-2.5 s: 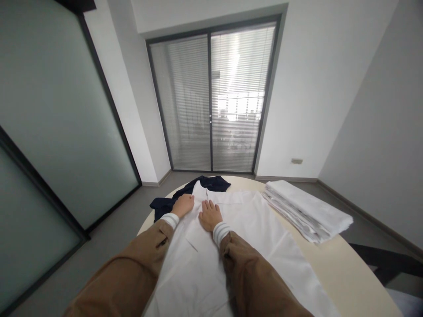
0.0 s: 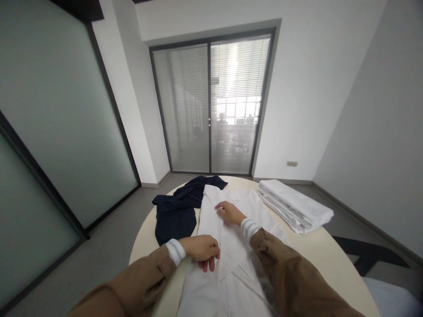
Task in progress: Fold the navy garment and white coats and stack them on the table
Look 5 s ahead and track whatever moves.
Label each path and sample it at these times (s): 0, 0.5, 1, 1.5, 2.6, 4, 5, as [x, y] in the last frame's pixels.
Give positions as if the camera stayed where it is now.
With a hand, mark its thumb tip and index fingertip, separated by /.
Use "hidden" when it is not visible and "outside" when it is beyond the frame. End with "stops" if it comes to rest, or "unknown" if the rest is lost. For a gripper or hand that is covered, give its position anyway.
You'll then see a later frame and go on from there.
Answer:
white coat: [227, 245] [228, 245] [233, 242] [239, 242] [226, 243] [228, 241] [230, 224]
left hand: [221, 254]/[217, 261] [211, 227]/[213, 221] [206, 212]/[206, 204] [222, 223]/[222, 210] [221, 225]/[223, 211] [206, 206]/[209, 200] [214, 202]/[217, 197]
right hand: [219, 211]/[216, 207] [221, 218]/[219, 211] [263, 210]/[266, 202] unknown

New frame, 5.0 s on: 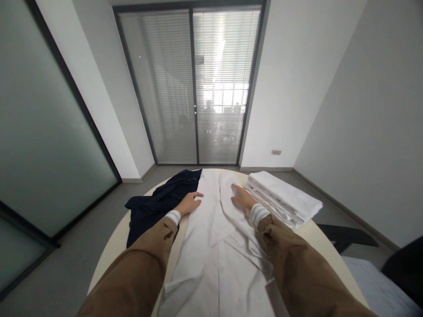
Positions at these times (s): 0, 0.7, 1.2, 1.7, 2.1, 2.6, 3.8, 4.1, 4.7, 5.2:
white coat: [218, 225] [221, 227] [220, 235] [220, 239] [220, 240] stops
left hand: [199, 202]/[203, 196] [196, 209]/[198, 201] [199, 236]/[198, 240] [199, 245]/[201, 243] [201, 251]/[201, 245] [199, 244]/[204, 247] [188, 236]/[196, 239] stops
right hand: [233, 199]/[233, 185] [243, 211]/[239, 204] [251, 242]/[251, 234] [253, 269]/[240, 240] [242, 307]/[225, 252] [206, 305]/[197, 270] outside outside outside outside

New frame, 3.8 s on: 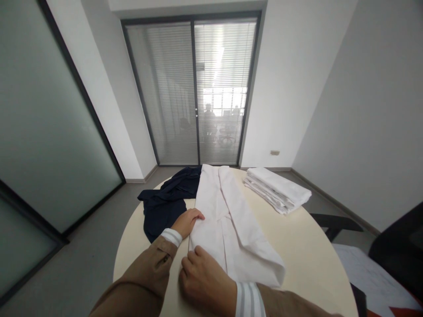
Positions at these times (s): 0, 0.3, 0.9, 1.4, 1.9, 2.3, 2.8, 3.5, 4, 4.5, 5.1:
left hand: [196, 217]/[203, 220] [195, 218]/[203, 220] [196, 218]/[203, 220] [196, 218]/[203, 219] [199, 219]/[205, 215] [204, 224]/[208, 212] [210, 243]/[218, 223] [233, 232]/[236, 216] [237, 229]/[238, 221] [232, 224]/[232, 216] [232, 231]/[232, 217]
right hand: [179, 281]/[186, 278] [185, 286]/[191, 284] [196, 269]/[199, 269] [202, 284]/[209, 281] [216, 234]/[224, 239] [220, 235]/[222, 238] [227, 242]/[223, 236] [242, 247]/[234, 237] [276, 286]/[273, 271] [271, 283]/[269, 262] [281, 288]/[275, 263]

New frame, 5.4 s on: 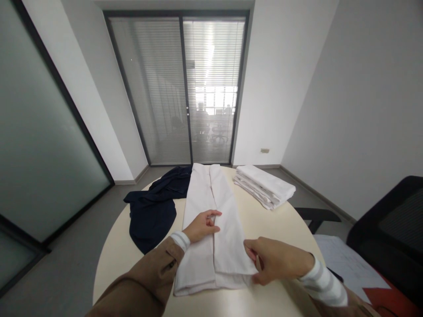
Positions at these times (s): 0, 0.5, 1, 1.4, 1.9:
left hand: [220, 231]/[221, 215] [220, 229]/[220, 214] [222, 228]/[222, 212] [220, 200]/[220, 197] [224, 220]/[222, 201]
right hand: [259, 284]/[257, 262] [252, 280]/[250, 258] [232, 204]/[231, 198] [232, 207]/[231, 201] [229, 214]/[228, 204]

